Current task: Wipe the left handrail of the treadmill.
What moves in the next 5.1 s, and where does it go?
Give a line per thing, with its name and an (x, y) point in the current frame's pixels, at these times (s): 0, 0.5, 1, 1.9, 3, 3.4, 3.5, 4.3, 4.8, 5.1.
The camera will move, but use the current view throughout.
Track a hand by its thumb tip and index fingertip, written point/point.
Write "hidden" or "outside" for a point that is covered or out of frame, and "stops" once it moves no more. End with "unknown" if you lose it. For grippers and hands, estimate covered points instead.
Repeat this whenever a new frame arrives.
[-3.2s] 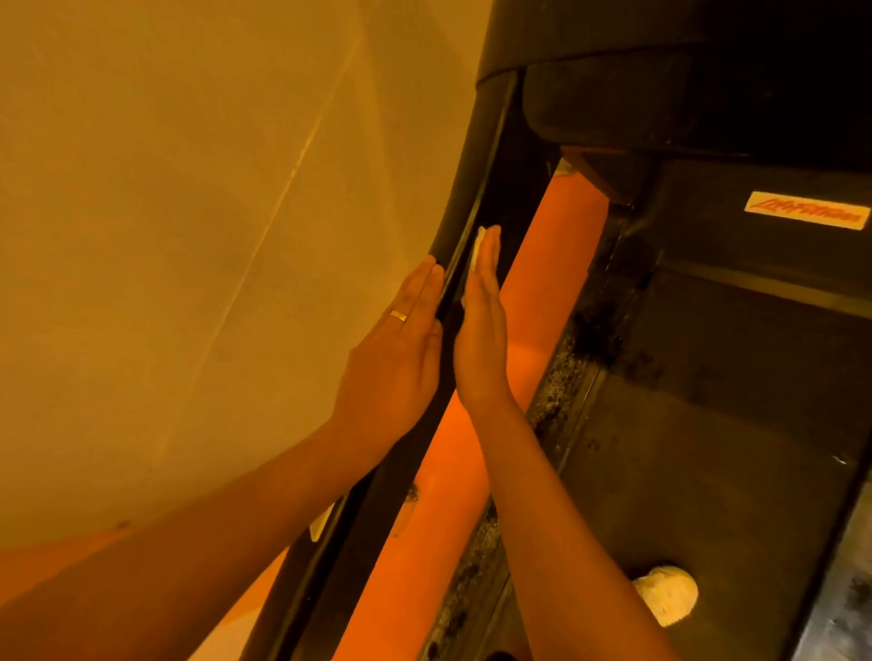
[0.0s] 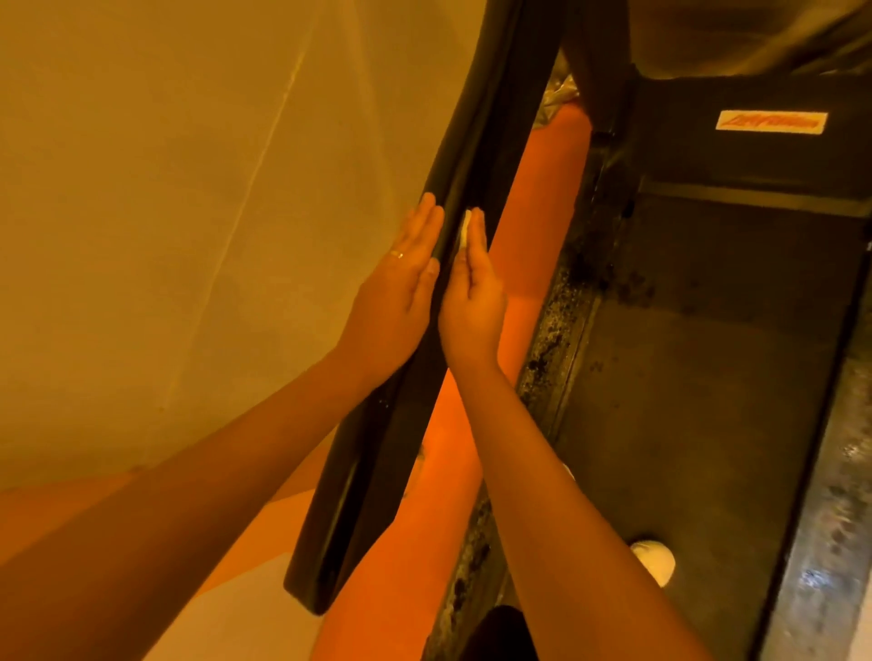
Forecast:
small folded white wipe: hidden hidden (429, 334) (410, 385) (380, 470) (360, 525) (374, 493) (367, 508) (343, 562) (408, 459)

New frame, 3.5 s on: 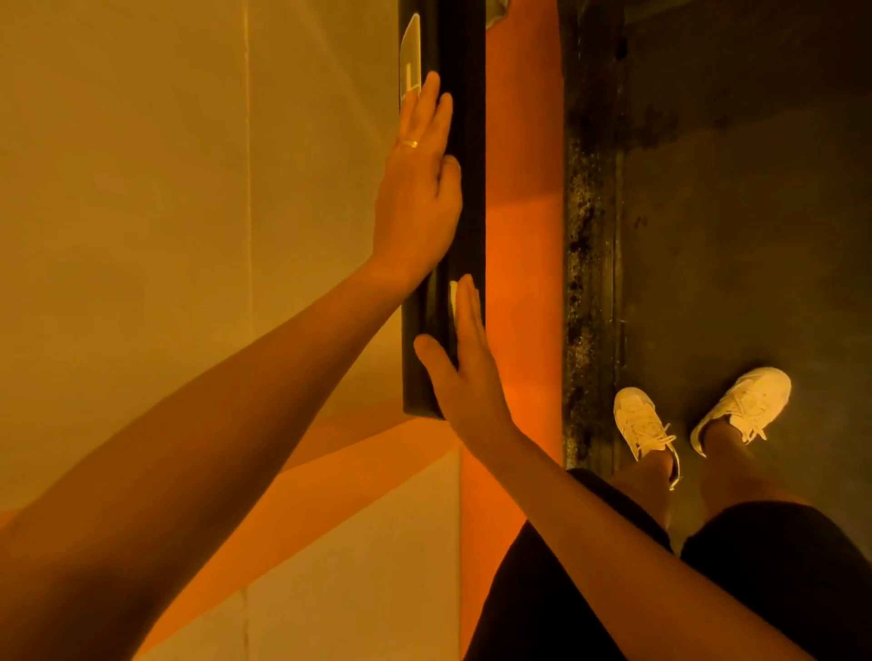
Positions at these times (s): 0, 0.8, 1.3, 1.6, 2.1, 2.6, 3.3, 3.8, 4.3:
small folded white wipe: (454, 300) (452, 314) (446, 352) (474, 256) outside outside outside outside outside
left hand: (447, 157)/(443, 96) (444, 157)/(444, 93) (440, 154)/(442, 90) (443, 143)/(441, 77) outside outside outside outside outside
right hand: (419, 336)/(464, 278) (429, 348)/(465, 293) (445, 372)/(456, 326) (479, 271)/(484, 227) outside outside outside outside outside

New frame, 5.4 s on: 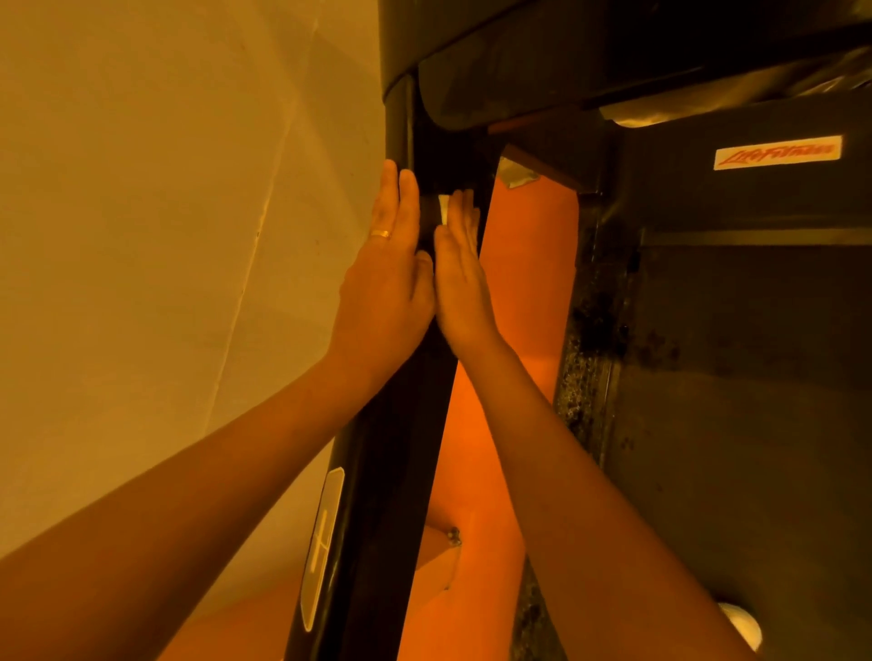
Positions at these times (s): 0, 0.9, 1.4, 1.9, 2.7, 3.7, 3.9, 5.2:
small folded white wipe: (444, 210) (449, 152) (437, 166) (444, 194) (440, 251) (432, 299) (438, 281) (412, 413)
left hand: (420, 251)/(403, 170) (420, 252)/(404, 168) (417, 254)/(403, 169) (417, 251)/(402, 169) (420, 251)/(408, 171) (385, 407)/(370, 340) (380, 414)/(371, 349) (362, 476)/(353, 410)
right hand: (439, 226)/(457, 191) (442, 170)/(437, 168) (436, 161)/(432, 153) (441, 213)/(439, 180) (431, 270)/(447, 230) (426, 324)/(436, 285) (435, 304)/(445, 270) (400, 442)/(417, 395)

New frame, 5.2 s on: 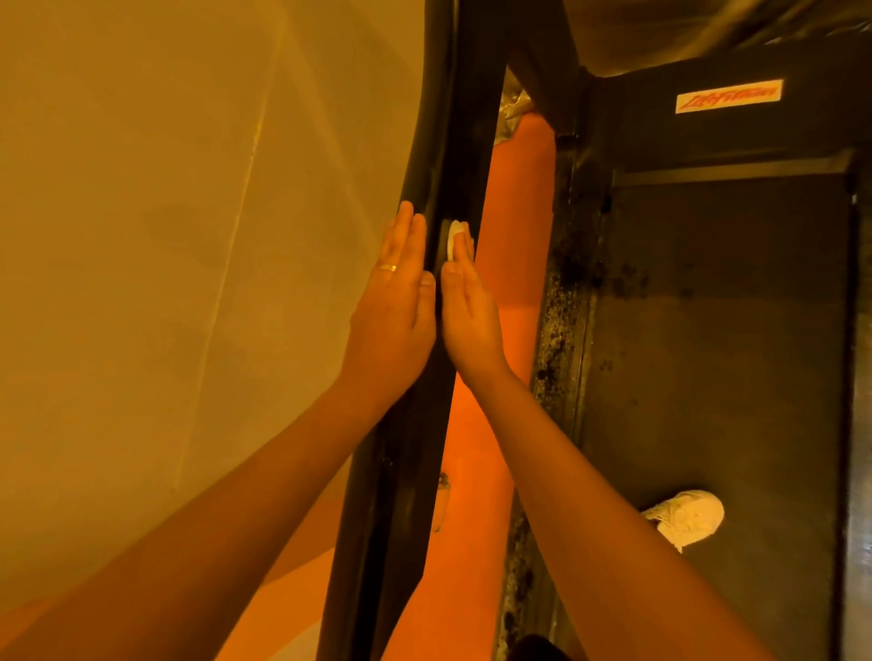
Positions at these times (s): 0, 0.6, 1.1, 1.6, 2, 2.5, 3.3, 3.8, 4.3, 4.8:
small folded white wipe: (454, 240) (451, 255) (444, 298) (443, 338) (427, 388) (425, 422) (414, 501) (399, 571) (403, 560) (439, 422)
left hand: (423, 270)/(412, 214) (424, 269)/(414, 209) (424, 267)/(416, 207) (419, 323)/(415, 259) (398, 412)/(400, 351) (399, 411)/(399, 348) (397, 456)/(393, 394) (390, 472)/(387, 410) (393, 477)/(388, 416) (409, 357)/(409, 297)
right hand: (446, 262)/(456, 228) (447, 282)/(457, 248) (437, 319)/(450, 287) (432, 361)/(439, 332) (424, 410)/(434, 377) (420, 441)/(433, 408) (414, 522)/(424, 477) (397, 600)/(410, 552) (398, 591)/(408, 537) (441, 444)/(446, 401)

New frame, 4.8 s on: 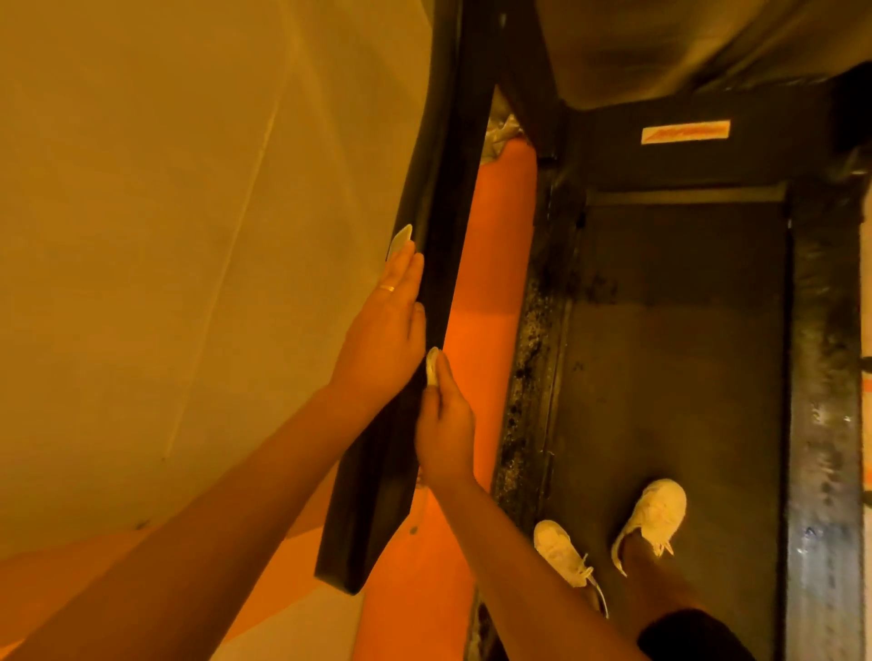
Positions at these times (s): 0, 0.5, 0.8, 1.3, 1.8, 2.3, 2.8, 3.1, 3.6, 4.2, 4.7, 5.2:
small folded white wipe: (432, 367) (505, 134) (470, 97) (475, 88) (476, 85) (475, 106) (475, 115) (487, 107) (482, 123) (483, 124) (481, 137) (473, 155)
left hand: (411, 299)/(413, 250) (458, 95)/(452, 40) (457, 98)/(453, 44) (460, 98)/(453, 44) (457, 101)/(454, 45) (465, 85)/(455, 42) (463, 87)/(453, 45) (457, 100)/(453, 42) (456, 99)/(454, 42) (457, 99)/(455, 43) (459, 99)/(454, 43) (459, 111)/(455, 52)
right hand: (433, 384)/(438, 350) (507, 146)/(509, 122) (475, 118)/(474, 91) (480, 105)/(479, 80) (482, 105)/(484, 78) (476, 119)/(479, 97) (469, 129)/(474, 110) (486, 122)/(492, 102) (481, 133)/(484, 121) (479, 132)/(477, 118) (480, 134)/(475, 141) (473, 172)/(477, 150)

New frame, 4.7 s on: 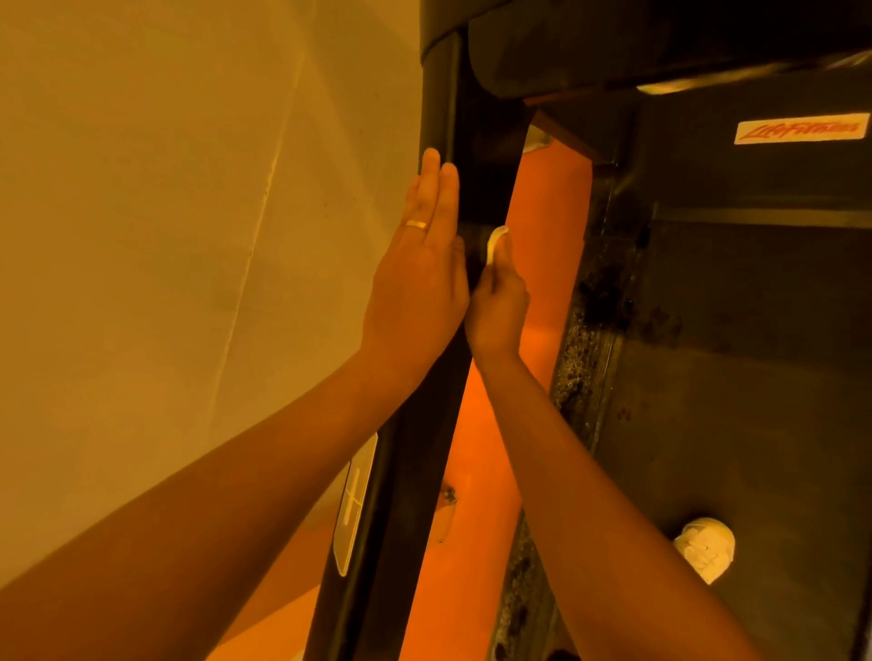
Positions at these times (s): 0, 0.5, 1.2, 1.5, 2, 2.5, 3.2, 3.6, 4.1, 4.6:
small folded white wipe: (493, 244) (482, 269) (483, 275) (470, 303) (460, 323) (453, 347) (445, 372) (473, 320) (469, 329) (471, 349)
left hand: (451, 240)/(444, 167) (449, 259)/(443, 183) (431, 326)/(428, 259) (433, 326)/(429, 258) (434, 327)/(431, 259) (436, 324)/(430, 257) (412, 413)/(405, 347) stops
right hand: (491, 247)/(487, 244) (481, 294)/(489, 258) (478, 303)/(489, 264) (467, 321)/(478, 290) (457, 352)/(473, 304) (447, 370)/(461, 327) (445, 400)/(453, 356) (470, 346)/(480, 306) (465, 353)/(476, 314) (467, 372)/(480, 333)

